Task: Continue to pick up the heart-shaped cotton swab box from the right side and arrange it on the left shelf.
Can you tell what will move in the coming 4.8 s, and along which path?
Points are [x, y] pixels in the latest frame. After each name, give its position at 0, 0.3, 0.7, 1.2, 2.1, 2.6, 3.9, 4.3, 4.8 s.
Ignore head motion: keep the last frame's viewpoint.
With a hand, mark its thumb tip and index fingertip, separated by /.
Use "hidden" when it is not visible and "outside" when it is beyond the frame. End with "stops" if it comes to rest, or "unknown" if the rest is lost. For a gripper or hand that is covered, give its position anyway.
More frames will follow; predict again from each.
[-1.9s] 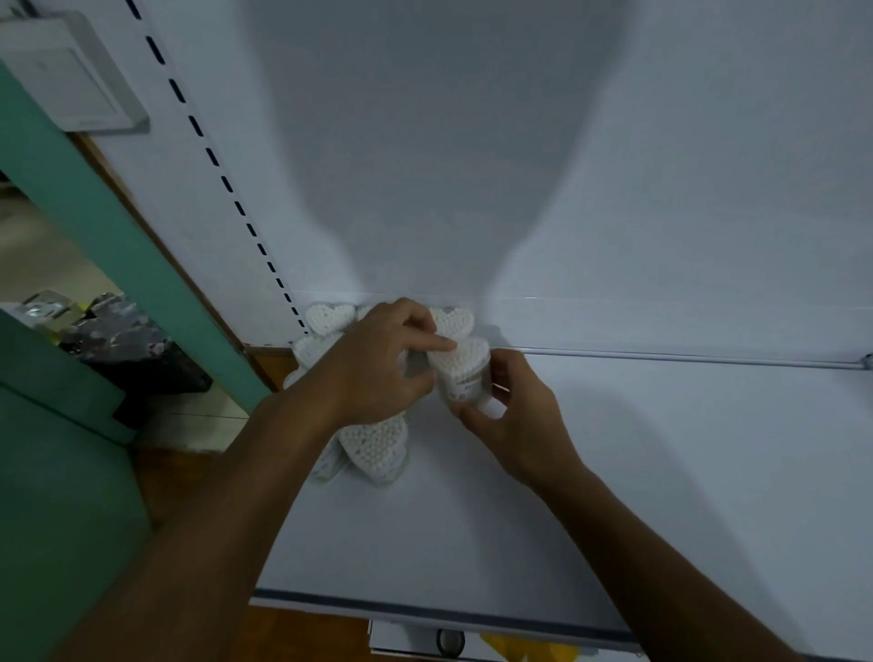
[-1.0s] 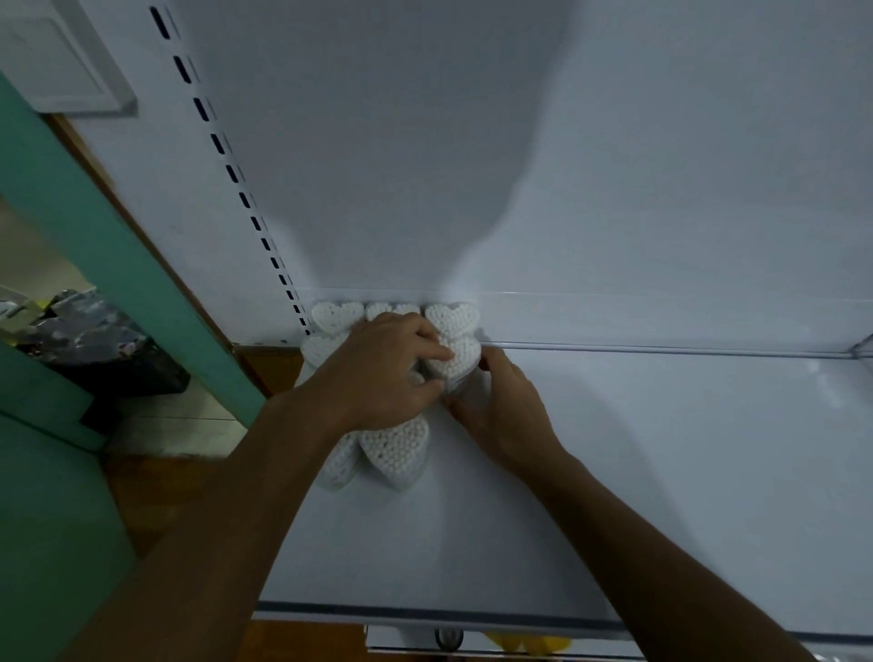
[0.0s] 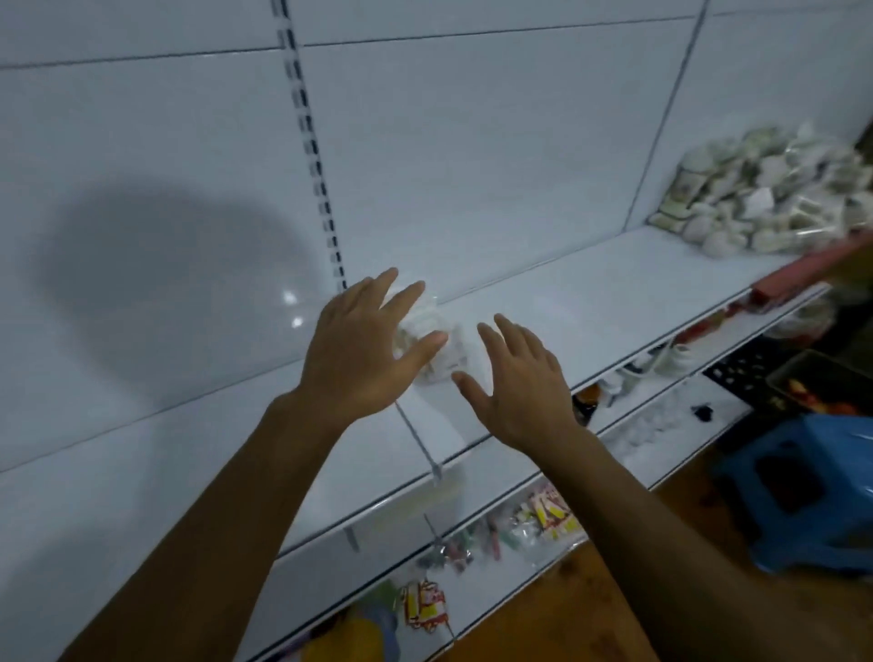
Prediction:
heart-shaped cotton swab box: hidden hidden [730, 250] [730, 250] [725, 220] [705, 191] [670, 176] [630, 192] [589, 241]
heart-shaped cotton swab box: hidden hidden [712, 233] [712, 233] [711, 233] [710, 234] [724, 206] [673, 227] [624, 266]
left hand: [446, 333]/[420, 282] [646, 298]/[610, 257] [745, 236]/[714, 214] [749, 222]/[724, 203] [753, 212]/[738, 191] [731, 176]/[711, 171] [702, 161]/[682, 170] [658, 184]/[645, 183] [616, 229]/[601, 228]
right hand: [455, 369]/[482, 322] [623, 332]/[649, 294] [722, 274]/[746, 250] [738, 242]/[753, 218] [745, 178]/[717, 198] [727, 224]/[713, 203] [751, 208]/[737, 181] [701, 235]/[683, 204] [658, 275]/[636, 240]

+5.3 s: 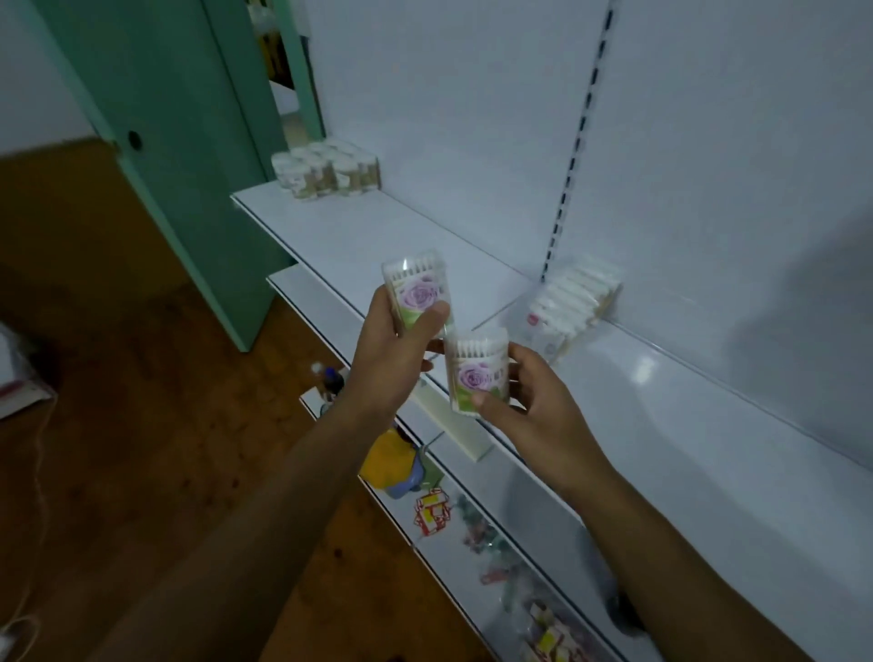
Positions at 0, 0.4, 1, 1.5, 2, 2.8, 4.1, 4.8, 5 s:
heart-shaped cotton swab box: [419, 292] [286, 208] [280, 127] [267, 99] [264, 94] [277, 136] [273, 152] hidden hidden
heart-shaped cotton swab box: [477, 370] [330, 269] [318, 162] [298, 151] [312, 163] hidden [283, 139] hidden hidden
left hand: [438, 302]/[430, 288] [319, 229]/[315, 219] [303, 149]/[295, 137] [295, 128]/[291, 109] [294, 131]/[288, 99] [296, 172]/[305, 141] [325, 167]/[361, 158] [639, 531]/[739, 511] outside
right hand: [472, 393]/[486, 345] [343, 279]/[362, 269] [321, 192]/[340, 176] [308, 184]/[327, 170] [316, 188]/[343, 187] [287, 174]/[319, 163] [333, 190]/[383, 194] [629, 557]/[753, 626] outside

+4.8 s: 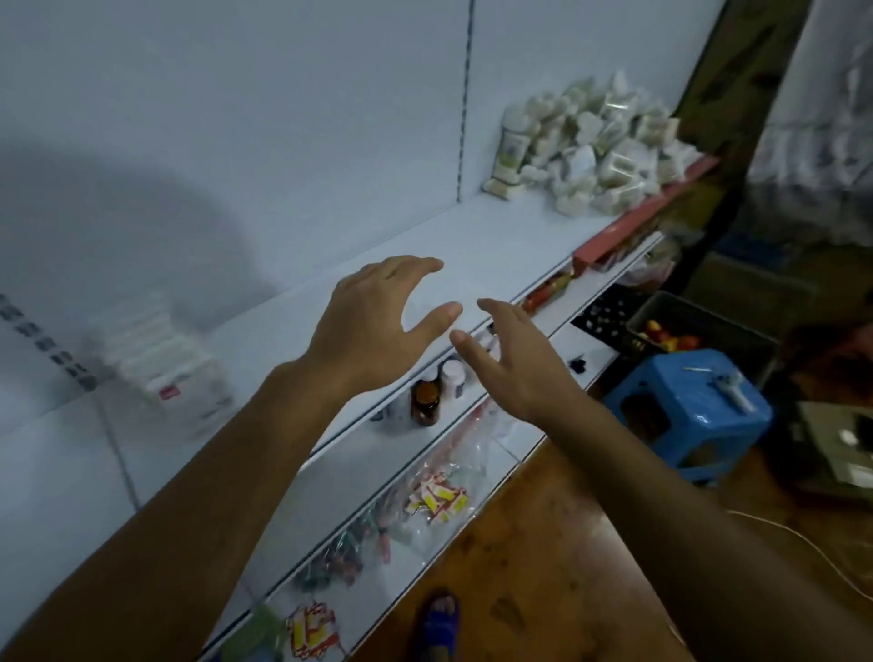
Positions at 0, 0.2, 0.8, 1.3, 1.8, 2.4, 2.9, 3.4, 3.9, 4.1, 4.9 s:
heart-shaped cotton swab box: hidden [577, 203] [577, 203] [572, 179] [585, 162] [555, 141] [545, 127] [483, 131] [444, 188] [400, 230] outside
heart-shaped cotton swab box: hidden [627, 204] [627, 204] [627, 204] [610, 204] [590, 194] [561, 186] [519, 186] [466, 220] [429, 247] outside
left hand: [455, 300]/[439, 262] [551, 246]/[534, 222] [611, 165]/[593, 151] [602, 123]/[576, 133] [620, 129]/[593, 131] [582, 134]/[559, 122] [569, 114]/[549, 121] [495, 123]/[481, 126] [460, 188]/[424, 185] [413, 228]/[377, 233] outside
right hand: [455, 328]/[479, 293] [544, 280]/[561, 259] [591, 210]/[600, 176] [602, 144]/[590, 162] [629, 147]/[614, 160] [608, 159]/[603, 159] [577, 154]/[570, 146] [544, 167]/[529, 161] [477, 181]/[476, 189] [441, 236]/[420, 217] outside

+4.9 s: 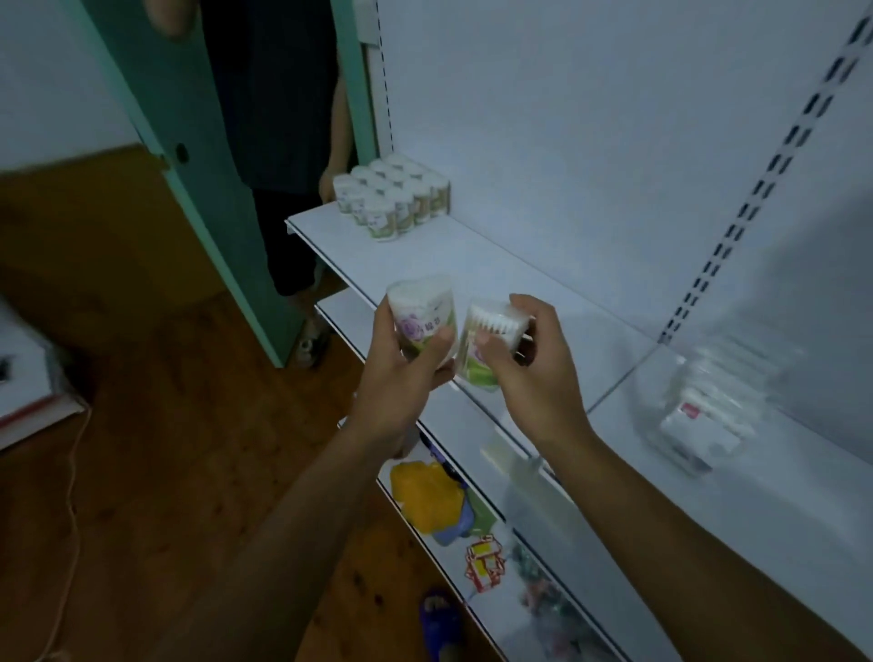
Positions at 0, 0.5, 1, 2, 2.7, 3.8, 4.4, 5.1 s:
heart-shaped cotton swab box: [423, 318] [399, 190] [409, 117] [399, 117] [412, 175] [401, 167] hidden hidden
heart-shaped cotton swab box: [490, 344] [445, 219] [445, 185] hidden [442, 182] [442, 182] hidden hidden
left hand: [448, 328]/[424, 291] [418, 213]/[405, 192] [427, 147]/[422, 119] [431, 164]/[435, 128] [426, 206]/[431, 192] [510, 226]/[556, 207] outside unknown
right hand: [480, 333]/[505, 295] [440, 227]/[463, 196] [440, 197]/[455, 174] [419, 187]/[450, 172] [420, 227]/[449, 225] [502, 256]/[557, 248] outside unknown

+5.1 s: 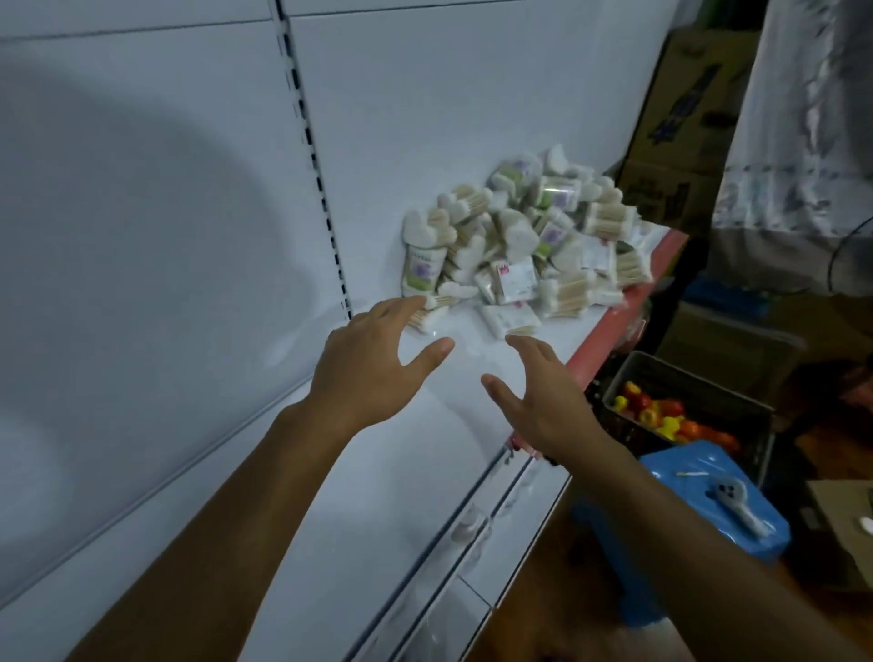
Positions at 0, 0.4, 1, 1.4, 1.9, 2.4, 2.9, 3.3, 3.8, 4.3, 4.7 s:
heart-shaped cotton swab box: [465, 203] [465, 203] [465, 190] [469, 190] [397, 232] [364, 258] [344, 279] [253, 425] hidden hidden hidden
heart-shaped cotton swab box: [428, 228] [428, 228] [428, 228] [428, 228] [428, 228] [441, 212] [422, 291] [364, 430] outside hidden hidden
left hand: [448, 336]/[423, 295] [483, 260]/[447, 245] [457, 246]/[432, 227] [464, 219]/[432, 203] [410, 249]/[394, 238] [352, 249]/[353, 256] [325, 267]/[335, 276] [232, 415]/[236, 420] unknown
right hand: [483, 374]/[507, 332] [504, 264]/[502, 240] [473, 199]/[470, 186] [484, 169]/[476, 180] [444, 201]/[437, 181] [434, 230]/[434, 191] [414, 276]/[397, 279] [351, 398]/[350, 434] outside unknown

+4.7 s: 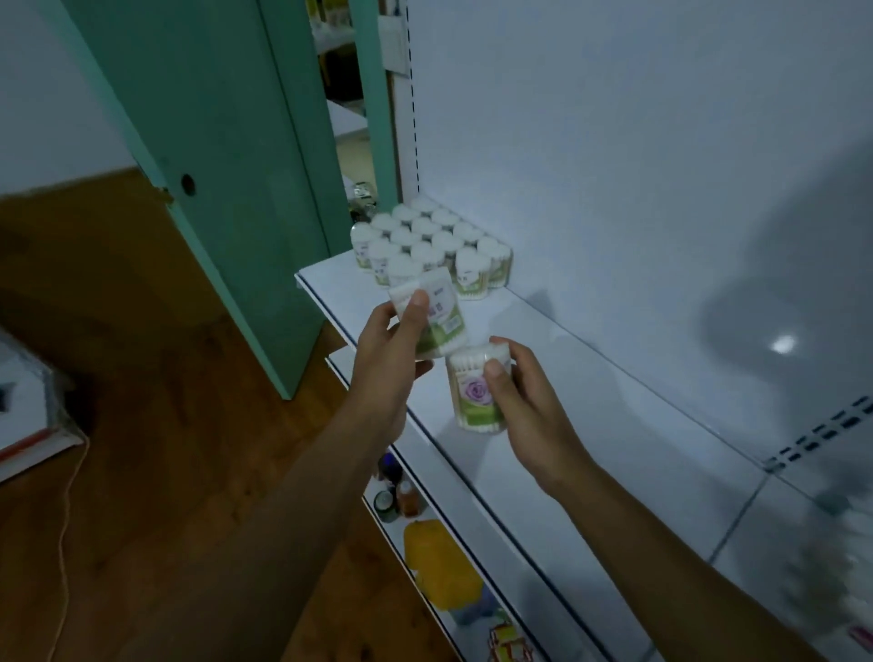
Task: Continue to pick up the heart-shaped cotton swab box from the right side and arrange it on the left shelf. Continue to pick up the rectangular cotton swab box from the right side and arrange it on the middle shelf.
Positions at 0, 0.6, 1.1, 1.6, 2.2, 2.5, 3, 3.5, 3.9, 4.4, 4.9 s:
heart-shaped cotton swab box: [431, 314] [430, 204] [427, 205] [423, 217] [430, 284] [433, 296] hidden hidden hidden hidden hidden
heart-shaped cotton swab box: [480, 388] [445, 275] [447, 281] [432, 255] [432, 255] [432, 255] hidden hidden hidden hidden hidden
left hand: [417, 294]/[424, 297] [423, 192]/[430, 201] [429, 194]/[430, 202] [427, 211]/[427, 192] [415, 281]/[438, 269] [417, 294]/[434, 279] [445, 268]/[474, 258] [752, 579]/[816, 519] unknown
right hand: [490, 363]/[483, 340] [431, 291]/[461, 266] [432, 294]/[467, 286] [424, 276]/[470, 254] [408, 302]/[447, 300] [420, 316]/[452, 316] [445, 295]/[494, 311] [721, 578]/[832, 621] unknown

